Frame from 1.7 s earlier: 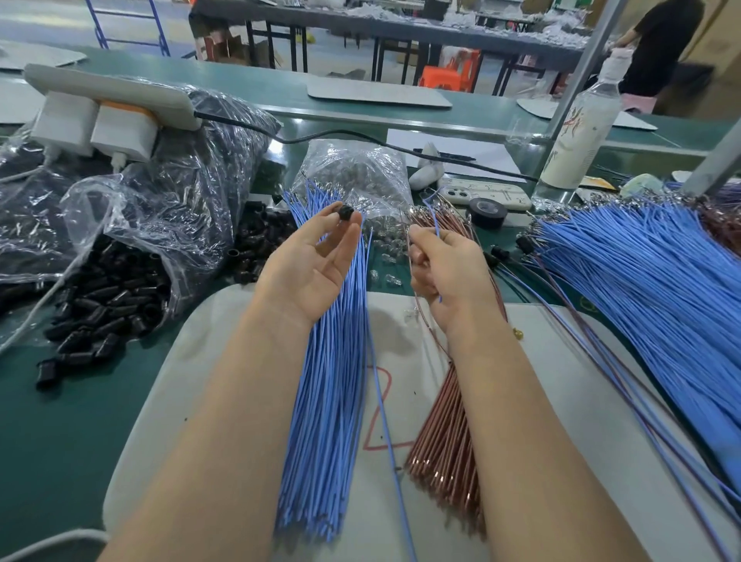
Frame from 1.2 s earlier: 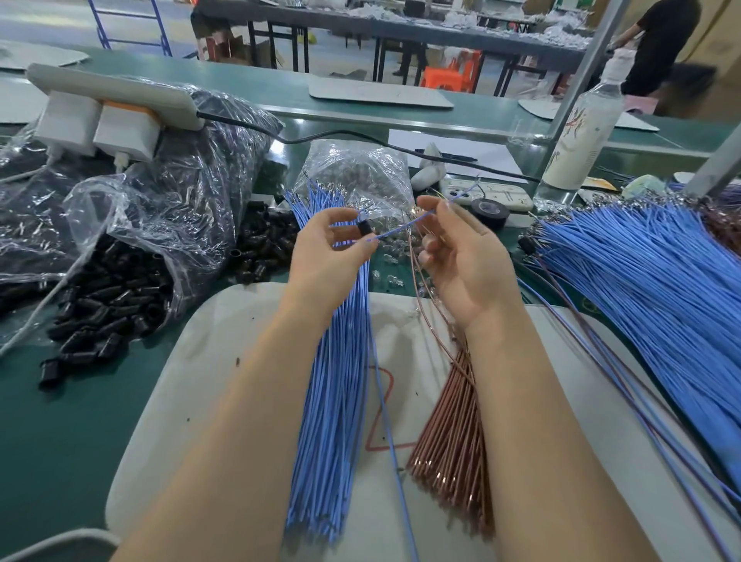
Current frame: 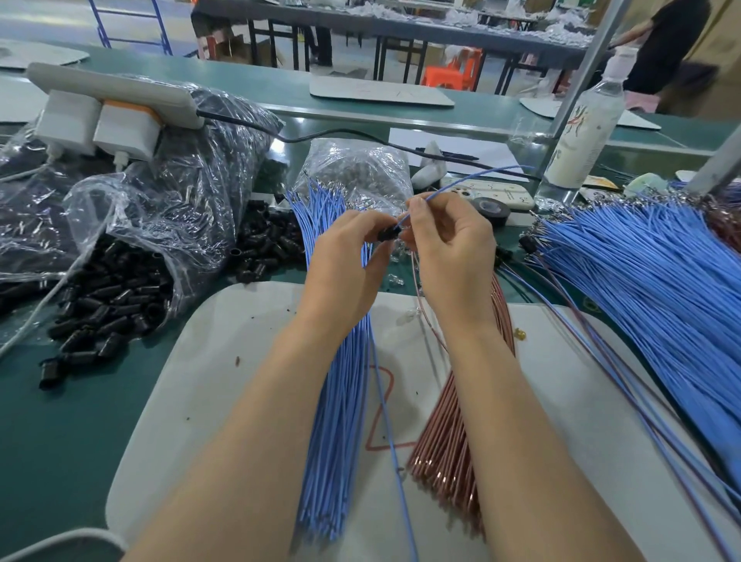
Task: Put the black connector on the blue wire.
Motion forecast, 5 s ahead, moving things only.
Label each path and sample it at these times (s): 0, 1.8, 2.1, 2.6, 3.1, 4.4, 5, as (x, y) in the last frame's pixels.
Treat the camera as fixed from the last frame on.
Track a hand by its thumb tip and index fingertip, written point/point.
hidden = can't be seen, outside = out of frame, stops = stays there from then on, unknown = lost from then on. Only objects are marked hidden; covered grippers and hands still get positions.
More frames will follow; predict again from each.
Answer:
black connector: (389, 233) (351, 215) (370, 217) (367, 215) (368, 215) (381, 217) (365, 215)
blue wire: (475, 175) (271, 425) (376, 341) (374, 340) (380, 340) stops
left hand: (386, 242)/(397, 223) (350, 221)/(365, 226) (380, 227)/(382, 226) (380, 224)/(370, 225) (381, 224)/(371, 223) (383, 227)/(387, 228) (363, 223)/(368, 219)

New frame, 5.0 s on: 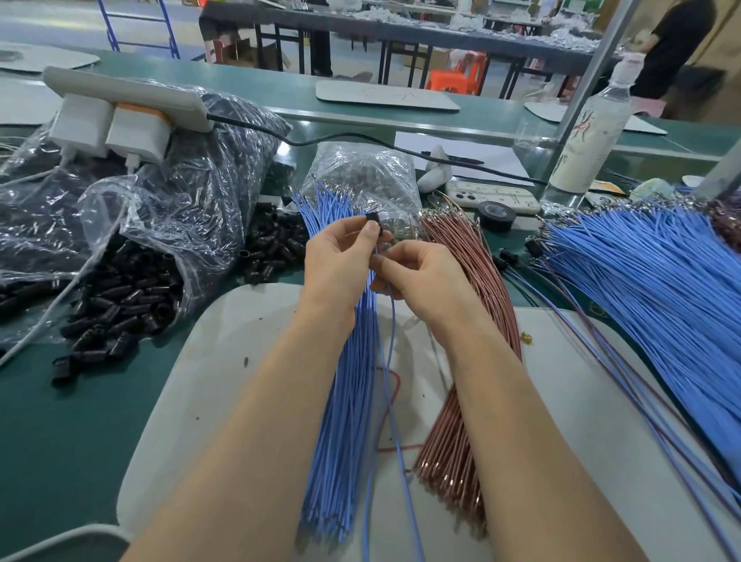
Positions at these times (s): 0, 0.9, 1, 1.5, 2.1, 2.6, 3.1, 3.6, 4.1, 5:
black connector: (373, 218) (362, 216) (370, 214) (430, 266) (378, 205) (392, 227) (395, 241) (399, 245) (402, 239) (391, 224)
blue wire: (390, 342) (377, 342) (377, 341) (403, 369) (389, 344) (370, 367) (367, 383) (367, 384) (367, 384) (378, 351)
brown wire: hidden (422, 313) (441, 322) (436, 245) (384, 309) (502, 201) (516, 187) (530, 180) (487, 202) (344, 255)
left hand: (372, 226)/(376, 222) (363, 217)/(366, 209) (371, 221)/(372, 215) (430, 272)/(430, 270) (380, 215)/(395, 213) (394, 235)/(396, 227) (394, 247)/(401, 242) (397, 248)/(401, 239) (400, 243)/(404, 234) unknown
right hand: (365, 258)/(370, 268) (427, 273)/(432, 277) (435, 246)/(438, 257) (463, 219)/(464, 213) (379, 279)/(385, 279) (465, 207)/(450, 209) (483, 191)/(465, 200) (477, 194)/(462, 206) (422, 216)/(417, 233) (318, 359)/(303, 363)

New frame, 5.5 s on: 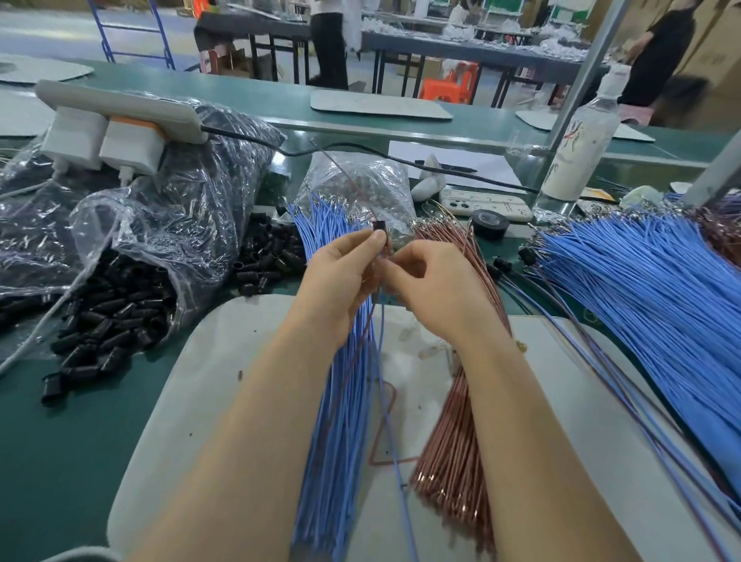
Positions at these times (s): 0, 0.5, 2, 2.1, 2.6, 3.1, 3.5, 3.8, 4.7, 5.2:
black connector: (379, 226) (376, 228) (386, 234) (386, 232) (377, 226) (362, 223) (367, 232) (378, 236) (396, 245) (407, 251)
blue wire: (380, 342) (370, 358) (368, 364) (368, 365) (364, 358) (350, 375) (347, 385) (347, 385) (344, 393) (344, 395)
brown wire: (373, 313) (380, 346) (377, 370) (378, 370) (373, 370) (377, 375) (382, 379) (381, 379) (382, 393) (380, 395)
left hand: (378, 235)/(382, 239) (376, 233)/(377, 233) (390, 242)/(387, 238) (389, 241)/(385, 236) (381, 235)/(380, 227) (365, 232)/(371, 216) (365, 242)/(376, 224) (375, 247)/(385, 228) (390, 255)/(408, 235) (403, 256)/(410, 245)
right hand: (373, 260)/(381, 275) (380, 312)/(374, 333) (379, 277)/(378, 289) (378, 280)/(376, 291) (369, 290)/(369, 300) (434, 257)/(419, 257) (400, 272)/(383, 253) (394, 273)/(391, 268) (408, 231)/(407, 230) (418, 229)/(414, 228)

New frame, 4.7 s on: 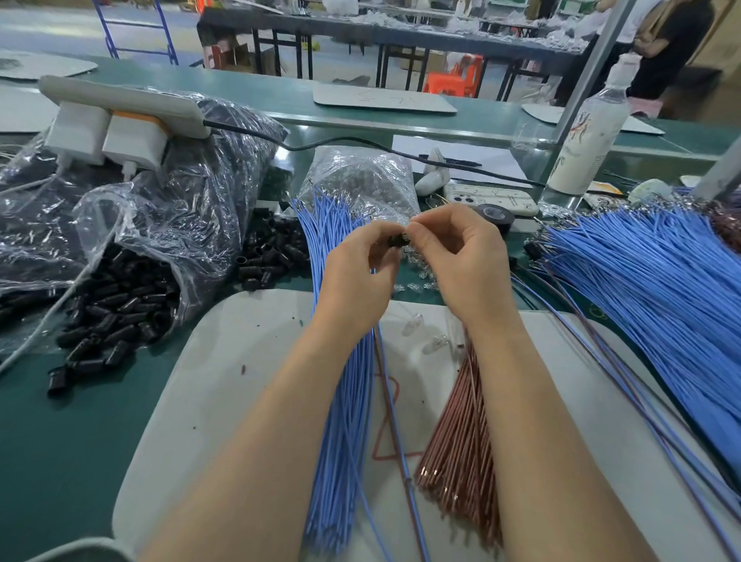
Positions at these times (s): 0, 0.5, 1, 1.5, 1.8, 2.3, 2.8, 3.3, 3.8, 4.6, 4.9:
black connector: (398, 240) (410, 245) (415, 254) (411, 254) (395, 249) (393, 245) (376, 217) (380, 225) (394, 241) (403, 248) (419, 241)
blue wire: (346, 388) (347, 390) (351, 396) (347, 400) (349, 392) (355, 391) (355, 376) (354, 374) (356, 389) (352, 390) (360, 390)
small clear bulb: (409, 235) (417, 238) (420, 247) (418, 246) (427, 229) (410, 239) (417, 266) hidden hidden hidden hidden
small clear bulb: hidden hidden hidden hidden hidden hidden hidden (407, 313) (418, 239) (411, 243) (425, 231)
left hand: (392, 249)/(411, 229) (406, 251)/(413, 239) (411, 262)/(417, 256) (409, 259)/(415, 246) (393, 254)/(398, 247) (395, 252)/(401, 239) (377, 224)/(382, 216) (381, 231)/(385, 225) (392, 254)/(406, 239) (397, 255)/(416, 240) (414, 249)/(422, 242)
right hand: (411, 226)/(410, 224) (420, 224)/(417, 222) (419, 232)/(417, 234) (420, 233)/(417, 234) (439, 228)/(436, 219) (418, 237)/(411, 226) (424, 263)/(412, 256) (401, 308)/(412, 301) (426, 243)/(431, 238) (420, 241)/(408, 236) (430, 224)/(426, 221)

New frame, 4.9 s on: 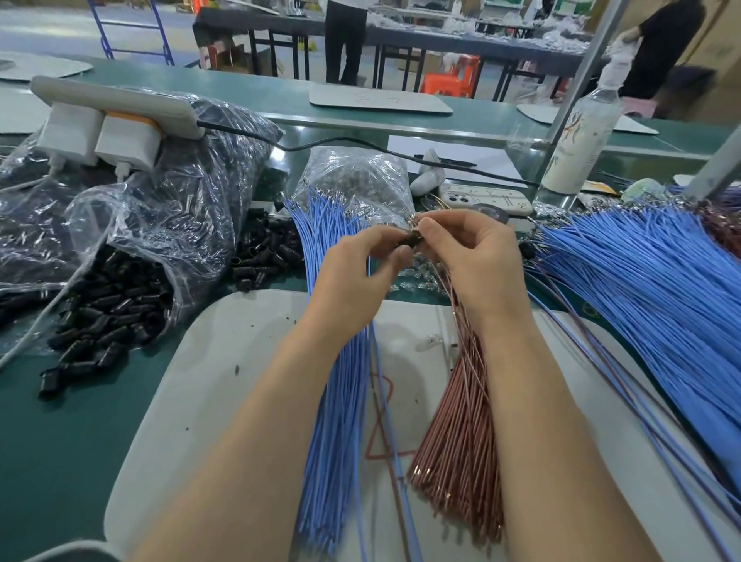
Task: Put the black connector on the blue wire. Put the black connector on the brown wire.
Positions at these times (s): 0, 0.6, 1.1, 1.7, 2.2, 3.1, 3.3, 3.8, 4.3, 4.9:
black connector: (411, 240) (400, 249) (414, 36) hidden hidden hidden hidden hidden hidden hidden
blue wire: (353, 388) (345, 390) (408, 291) (591, 339) hidden hidden hidden hidden hidden hidden
brown wire: (376, 394) (364, 401) (424, 298) (578, 345) hidden hidden hidden hidden hidden hidden
small clear bulb: (417, 229) (404, 243) (414, 17) hidden hidden hidden hidden hidden hidden hidden
black connector: hidden hidden hidden hidden hidden hidden (260, 202) (345, 218) (327, 209) (392, 231)
blue wire: hidden hidden hidden hidden hidden hidden hidden (365, 332) (365, 341) (487, 270)
left hand: (406, 248)/(415, 240) (396, 257)/(406, 256) (424, 56)/(426, 64) (552, 292)/(550, 300) (551, 175)/(550, 198) (226, 214)/(229, 204) (256, 209)/(257, 199) (344, 222)/(340, 223) (326, 215)/(330, 213) (388, 230)/(404, 231)
right hand: (422, 222)/(418, 220) (404, 237)/(403, 238) (424, 185)/(383, 191) (603, 333)/(603, 334) (531, 215)/(526, 209) (290, 246)/(287, 236) (290, 220)/(299, 212) (353, 252)/(364, 255) (366, 278)/(365, 294) (447, 199)/(432, 194)

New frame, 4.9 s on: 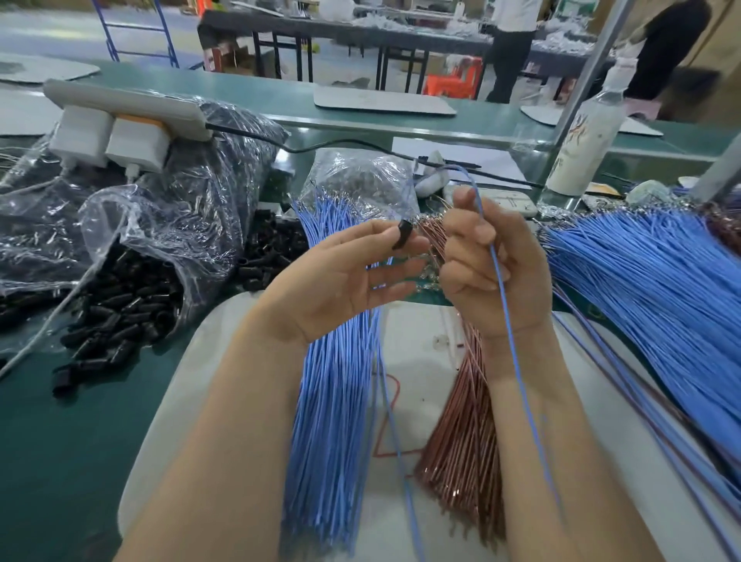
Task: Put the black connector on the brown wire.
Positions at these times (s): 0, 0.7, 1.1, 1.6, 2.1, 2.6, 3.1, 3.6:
black connector: (403, 233) (410, 236) (394, 227) (400, 253) (390, 252) (387, 245) (381, 249) (377, 244)
blue wire: (498, 272) (444, 212) (464, 271) (498, 230) (506, 248) (505, 230) (502, 216) (502, 211)
left hand: (399, 232)/(414, 233) (406, 236)/(426, 238) (394, 225)/(411, 228) (398, 257)/(404, 259) (388, 254)/(392, 254) (385, 249)/(386, 246) (385, 257)/(382, 246) (379, 251)/(377, 238)
right hand: (459, 202)/(444, 198) (432, 220)/(433, 213) (435, 201)/(424, 181) (446, 226)/(442, 228) (448, 220)/(443, 226) (442, 225)/(441, 230) (438, 214)/(439, 218) (432, 212)/(431, 214)

